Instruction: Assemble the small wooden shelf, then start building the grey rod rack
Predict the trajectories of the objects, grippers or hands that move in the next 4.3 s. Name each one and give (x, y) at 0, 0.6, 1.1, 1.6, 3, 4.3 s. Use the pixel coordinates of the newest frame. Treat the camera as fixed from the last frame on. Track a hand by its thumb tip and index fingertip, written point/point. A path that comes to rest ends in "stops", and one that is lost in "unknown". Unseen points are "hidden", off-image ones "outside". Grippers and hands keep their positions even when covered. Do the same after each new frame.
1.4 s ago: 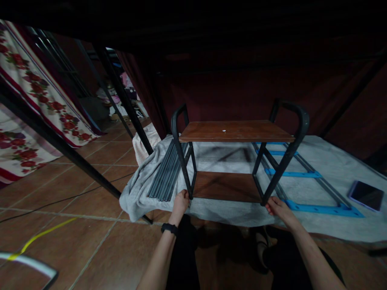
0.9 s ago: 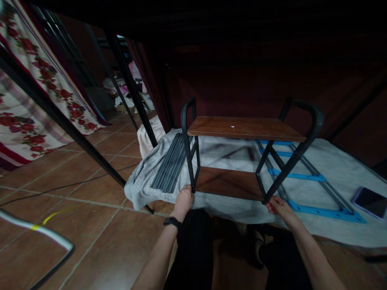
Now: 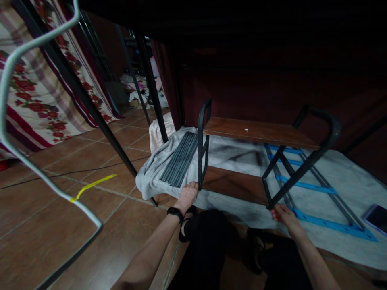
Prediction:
left hand: (194, 190)/(197, 188) (194, 189)/(197, 189) (193, 189)/(198, 189) (198, 185)/(197, 185) (198, 184)/(198, 180) (198, 184)/(197, 184)

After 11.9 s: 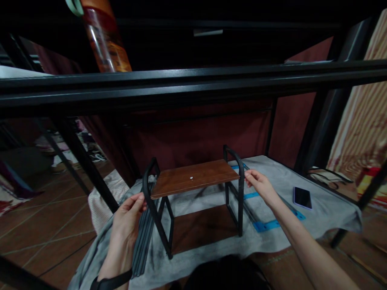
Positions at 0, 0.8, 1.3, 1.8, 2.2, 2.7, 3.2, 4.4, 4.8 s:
left hand: (148, 196)/(144, 196) (149, 196)/(145, 195) (151, 180)/(150, 178) (158, 172)/(157, 175) (159, 171)/(157, 174) (160, 175)/(157, 175) stops
right hand: (244, 172)/(244, 177) (245, 173)/(245, 177) (237, 160)/(239, 162) (228, 157)/(229, 161) (227, 157)/(229, 162) (227, 158)/(231, 162) (227, 158)/(231, 162) (229, 159)/(231, 161) (249, 173)/(248, 177)

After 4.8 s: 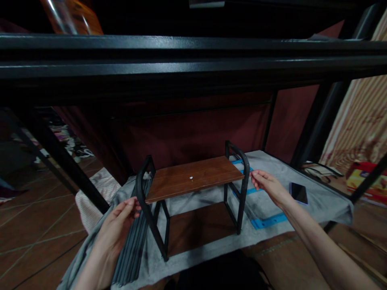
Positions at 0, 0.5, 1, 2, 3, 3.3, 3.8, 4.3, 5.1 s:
right hand: (252, 172)/(250, 177) (248, 172)/(250, 179) (250, 174)/(250, 178) (249, 174)/(249, 177) (249, 176)/(249, 178) (249, 172)/(250, 176) (249, 174)/(249, 177) (250, 175)/(249, 177) (243, 225)/(245, 231)

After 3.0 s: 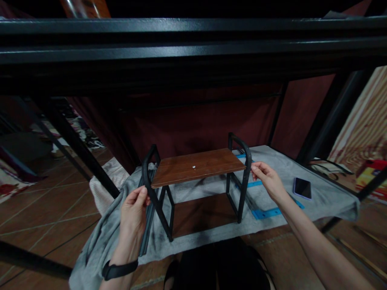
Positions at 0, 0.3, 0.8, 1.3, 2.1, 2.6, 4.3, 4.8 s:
left hand: (148, 188)/(146, 188) (147, 184)/(145, 185) (146, 186)/(146, 185) (146, 187)/(146, 186) (167, 233)/(165, 235) (170, 232)/(168, 237) (174, 204)/(172, 206) unknown
right hand: (251, 166)/(251, 169) (251, 163)/(252, 167) (252, 165)/(252, 167) (252, 166)/(251, 168) (243, 215)/(245, 220) (242, 217)/(244, 222) unknown

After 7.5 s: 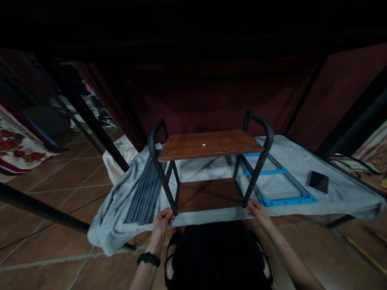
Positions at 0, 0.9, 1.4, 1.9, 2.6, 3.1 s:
right hand: (247, 202)/(248, 207) (258, 199)/(257, 200) (247, 203)/(248, 206) stops

